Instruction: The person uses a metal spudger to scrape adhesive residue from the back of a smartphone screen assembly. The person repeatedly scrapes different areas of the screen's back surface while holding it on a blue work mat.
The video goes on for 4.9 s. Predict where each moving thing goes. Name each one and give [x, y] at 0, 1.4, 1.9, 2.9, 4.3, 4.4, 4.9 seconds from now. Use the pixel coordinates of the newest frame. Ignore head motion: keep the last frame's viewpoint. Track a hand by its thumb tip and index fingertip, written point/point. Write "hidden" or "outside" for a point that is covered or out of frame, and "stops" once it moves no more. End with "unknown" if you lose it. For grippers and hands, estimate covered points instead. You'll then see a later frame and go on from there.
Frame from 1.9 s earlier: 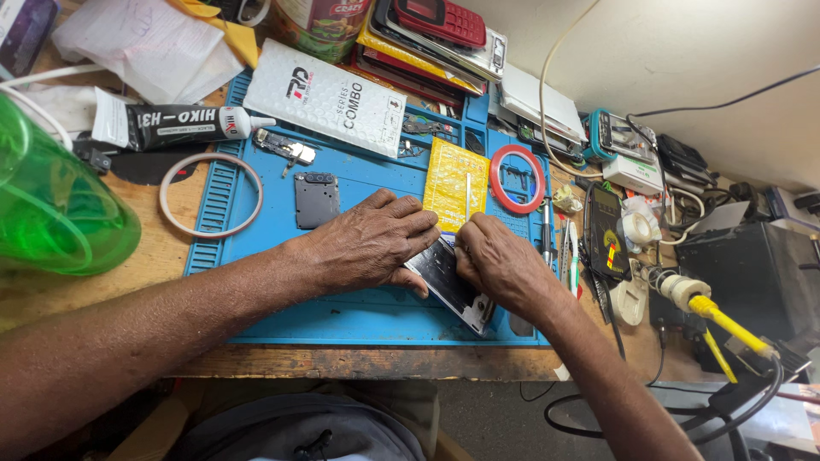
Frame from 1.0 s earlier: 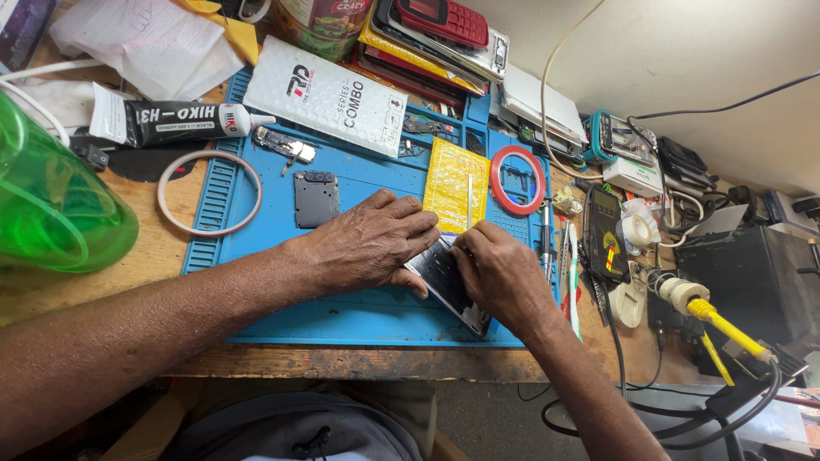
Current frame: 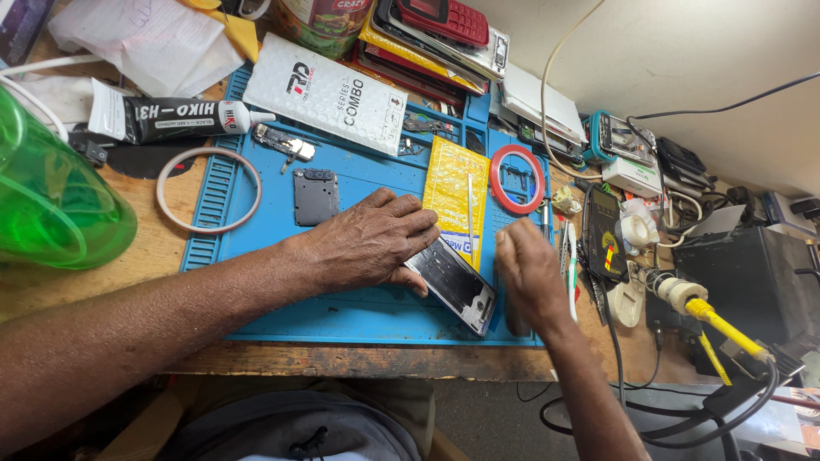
smartphone screen frame assembly: [441, 273] [439, 253] [432, 239] stops
metal spudger: hidden [562, 327] [519, 311] [508, 310] [509, 312] [510, 313] [502, 315]
left hand: [420, 300]/[433, 233] [432, 284]/[461, 265] [413, 263]/[451, 258] [422, 259]/[456, 257] [423, 274]/[452, 262] stops
right hand: [494, 243]/[500, 241] [545, 327]/[548, 319] [485, 298]/[496, 294] [474, 281]/[486, 280] [474, 285]/[482, 289] [475, 288]/[484, 292] [472, 297]/[483, 299]

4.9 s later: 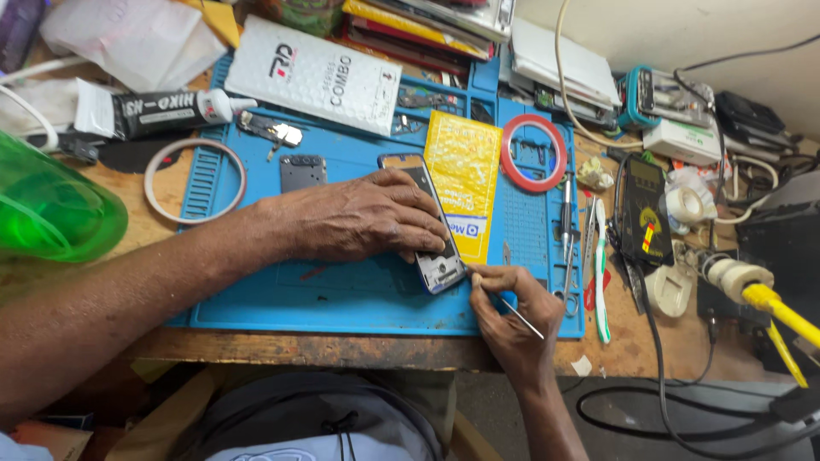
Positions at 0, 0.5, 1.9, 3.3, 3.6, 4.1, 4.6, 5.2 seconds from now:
metal spudger: [509, 306] [493, 313] [475, 320] [518, 264] [514, 247] [510, 237] [492, 210] [486, 186]
right hand: [477, 286]/[487, 288] [468, 295]/[482, 296] [461, 302]/[468, 297] [475, 256]/[482, 255] [467, 240]/[475, 240] [468, 236]/[477, 235] [449, 196]/[456, 193] [437, 174]/[447, 174]

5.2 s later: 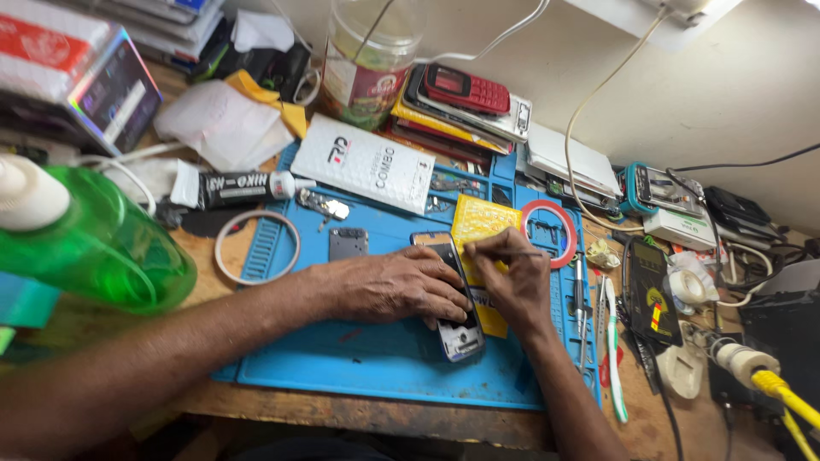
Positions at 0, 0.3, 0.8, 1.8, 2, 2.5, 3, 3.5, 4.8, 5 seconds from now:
metal spudger: [507, 252] [533, 316] [540, 341] [534, 343] [533, 341] [540, 339] [533, 325] [560, 337] [539, 324] [531, 316]
left hand: [434, 324]/[466, 317] [435, 317]/[466, 311] [438, 317]/[472, 312] [433, 314]/[470, 309] [435, 315]/[471, 309] [434, 318]/[469, 310] [434, 322]/[470, 310] [431, 314]/[466, 310] [439, 327]/[462, 295] [439, 328]/[465, 296]
right hand: [465, 240]/[473, 240] [494, 308]/[502, 306] [505, 336]/[508, 332] [506, 336]/[509, 333] [505, 335]/[510, 330] [507, 332]/[508, 330] [507, 325]/[507, 324] [526, 327]/[538, 327] [505, 314]/[511, 315] [507, 313]/[510, 313]

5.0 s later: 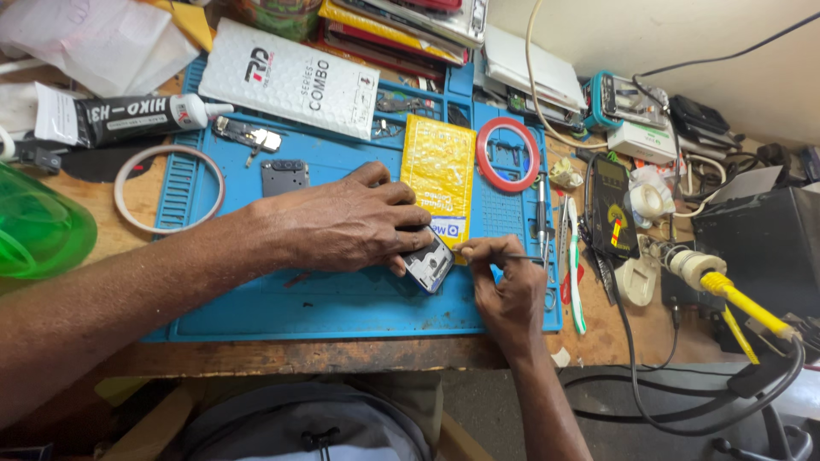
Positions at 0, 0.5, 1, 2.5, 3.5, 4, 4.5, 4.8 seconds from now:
smartphone screen frame assembly: [410, 243] [407, 241] [406, 249] [400, 238] [398, 239] [378, 232] stops
metal spudger: [500, 256] [498, 249] [499, 264] [489, 291] [486, 308] [488, 260] [488, 270] [483, 274]
yellow bubble envelope: [437, 184] [437, 184] [437, 184] [437, 184] [437, 184] [418, 158] stops
left hand: [403, 277]/[429, 241] [398, 280]/[423, 245] [400, 281]/[422, 249] [390, 282]/[425, 244] [389, 283]/[423, 246] [402, 270]/[422, 219] [405, 264]/[416, 213] [403, 262]/[411, 213]
right hand: [474, 256]/[478, 255] [472, 254]/[477, 252] [465, 251]/[470, 251] [458, 281]/[459, 275] [451, 297]/[458, 301] [462, 260]/[464, 259] [454, 265]/[455, 266] [450, 264]/[454, 265]

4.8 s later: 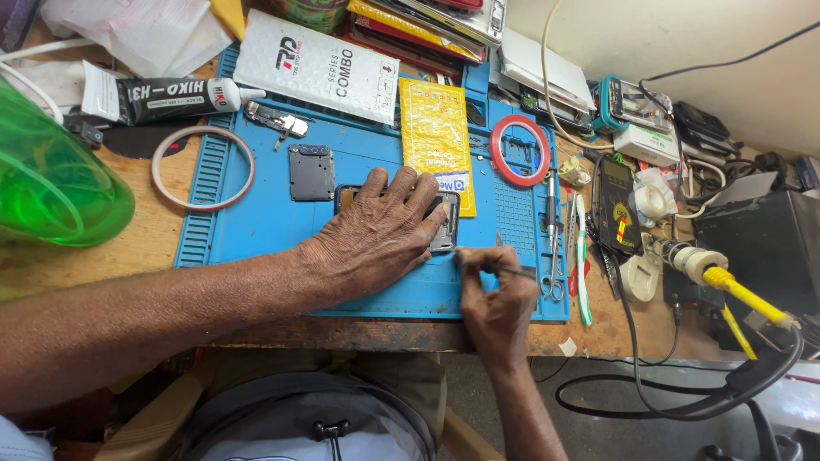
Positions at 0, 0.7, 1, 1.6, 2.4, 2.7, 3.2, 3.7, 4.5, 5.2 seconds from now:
metal spudger: [497, 268] [499, 268] [500, 256] [509, 257] [440, 316] [484, 284] [472, 268] [459, 273] [471, 281] [460, 257]
left hand: [420, 253]/[431, 204] [416, 247]/[430, 204] [418, 254]/[428, 206] [421, 261]/[424, 212] [457, 273]/[454, 277] [417, 268]/[448, 219] [416, 258]/[435, 220] stops
right hand: [464, 257]/[469, 258] [469, 256]/[472, 256] [476, 248]/[474, 248] [481, 250]/[486, 250] [446, 332]/[438, 295] [480, 291]/[482, 260] [475, 289]/[470, 253] [458, 271]/[457, 239] [474, 293]/[469, 252] [469, 298]/[461, 253]

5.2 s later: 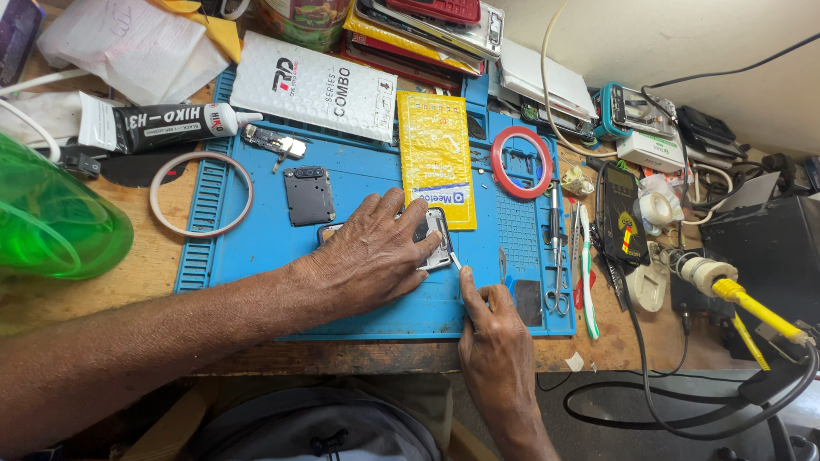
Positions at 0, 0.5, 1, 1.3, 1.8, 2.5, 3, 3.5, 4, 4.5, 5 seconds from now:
smartphone screen frame assembly: [386, 247] [387, 247] [387, 245] [386, 247] [387, 245] [385, 253] [387, 259] [393, 250] [419, 285] stops
metal spudger: [463, 274] [461, 273] [460, 265] [456, 263] [448, 249] [444, 255] [438, 252] [550, 258] [585, 298] [621, 321] [621, 321]
small metal scalpel blade: [502, 261] [502, 261] [502, 261] [502, 261] [502, 261] [502, 261] [502, 261] [502, 261] [506, 271] [490, 276] [471, 325]
left hand: [415, 276]/[433, 237] [417, 276]/[430, 239] [418, 275]/[431, 240] [417, 278]/[428, 242] [419, 279]/[427, 243] [418, 278]/[428, 241] [420, 281]/[428, 245] [417, 292]/[426, 234] [442, 257]/[436, 209] [460, 356]/[468, 317] [451, 298]/[426, 306]
right hand: [473, 316]/[464, 271] [471, 311]/[458, 267] [471, 309]/[460, 265] [471, 308]/[458, 262] [470, 294]/[456, 251] [459, 276]/[450, 239] [457, 264]/[447, 228] [546, 255]/[547, 233] [514, 286]/[519, 284] [506, 286]/[508, 280] [486, 351]/[486, 324]

